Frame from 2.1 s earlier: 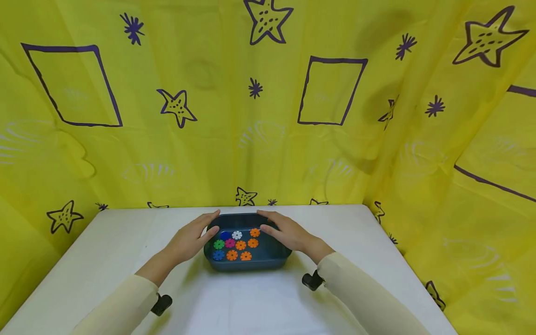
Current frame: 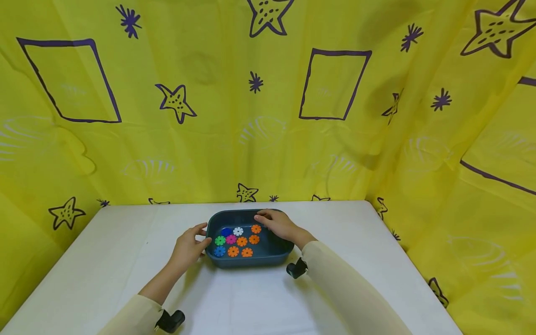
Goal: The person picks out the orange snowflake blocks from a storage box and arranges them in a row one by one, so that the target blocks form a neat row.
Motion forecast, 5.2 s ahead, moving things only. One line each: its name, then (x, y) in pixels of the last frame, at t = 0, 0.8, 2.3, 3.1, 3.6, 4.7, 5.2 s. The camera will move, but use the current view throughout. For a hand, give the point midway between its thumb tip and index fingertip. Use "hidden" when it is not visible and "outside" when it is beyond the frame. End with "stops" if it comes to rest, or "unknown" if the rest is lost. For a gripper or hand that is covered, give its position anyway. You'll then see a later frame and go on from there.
right hand: (259, 215) (257, 219) (257, 226) stops

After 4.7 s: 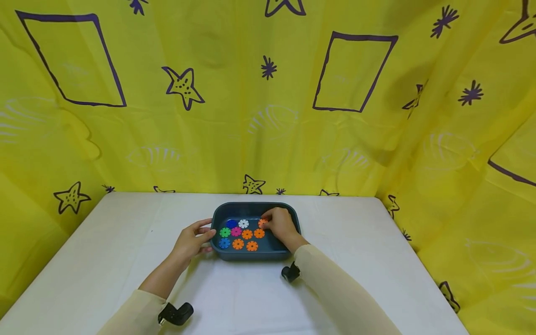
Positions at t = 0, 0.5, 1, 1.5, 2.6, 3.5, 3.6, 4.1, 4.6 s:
orange snowflake block: (263, 223) (263, 223) (265, 222) (265, 222) (265, 224) (273, 219) (275, 219) (278, 217) (283, 215)
right hand: (264, 222) (265, 223) (267, 222) (268, 222) (270, 222) (279, 218) (281, 218) (284, 215) (290, 213)

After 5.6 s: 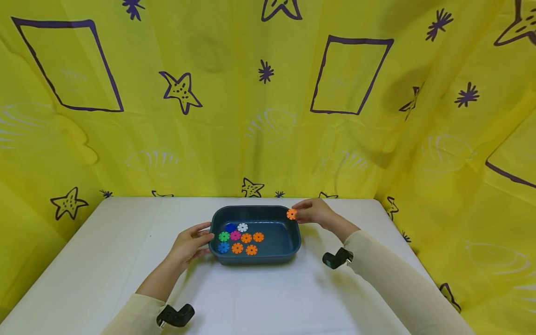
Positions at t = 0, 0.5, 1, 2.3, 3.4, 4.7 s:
orange snowflake block: (292, 214) (299, 211) (306, 214) (311, 220) stops
right hand: (297, 213) (306, 210) (313, 211) (317, 219) (320, 222) (312, 216)

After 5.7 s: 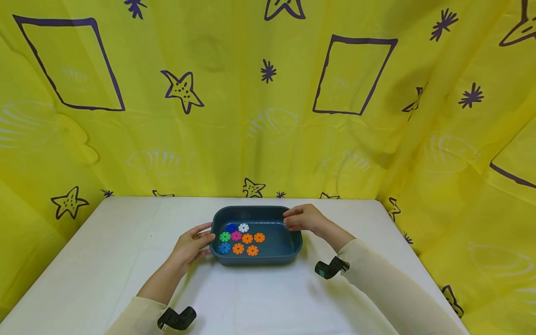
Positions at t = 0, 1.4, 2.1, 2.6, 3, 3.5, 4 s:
right hand: (288, 220) (268, 232) (263, 235) stops

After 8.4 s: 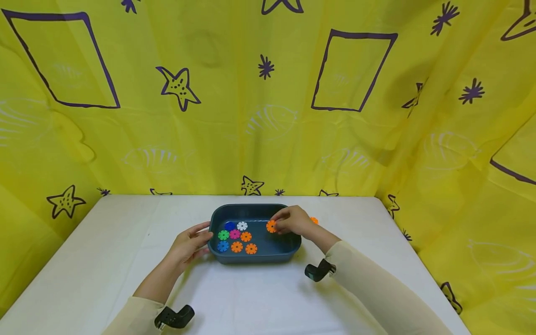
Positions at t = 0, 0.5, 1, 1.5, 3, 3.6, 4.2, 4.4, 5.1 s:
orange snowflake block: (272, 226) (278, 223) (284, 220) (288, 219) (303, 216) (308, 215) (313, 217) (316, 216) (323, 217)
right hand: (277, 225) (283, 222) (290, 219) (294, 217) (308, 215) (313, 214) (318, 214) (321, 214) (329, 216)

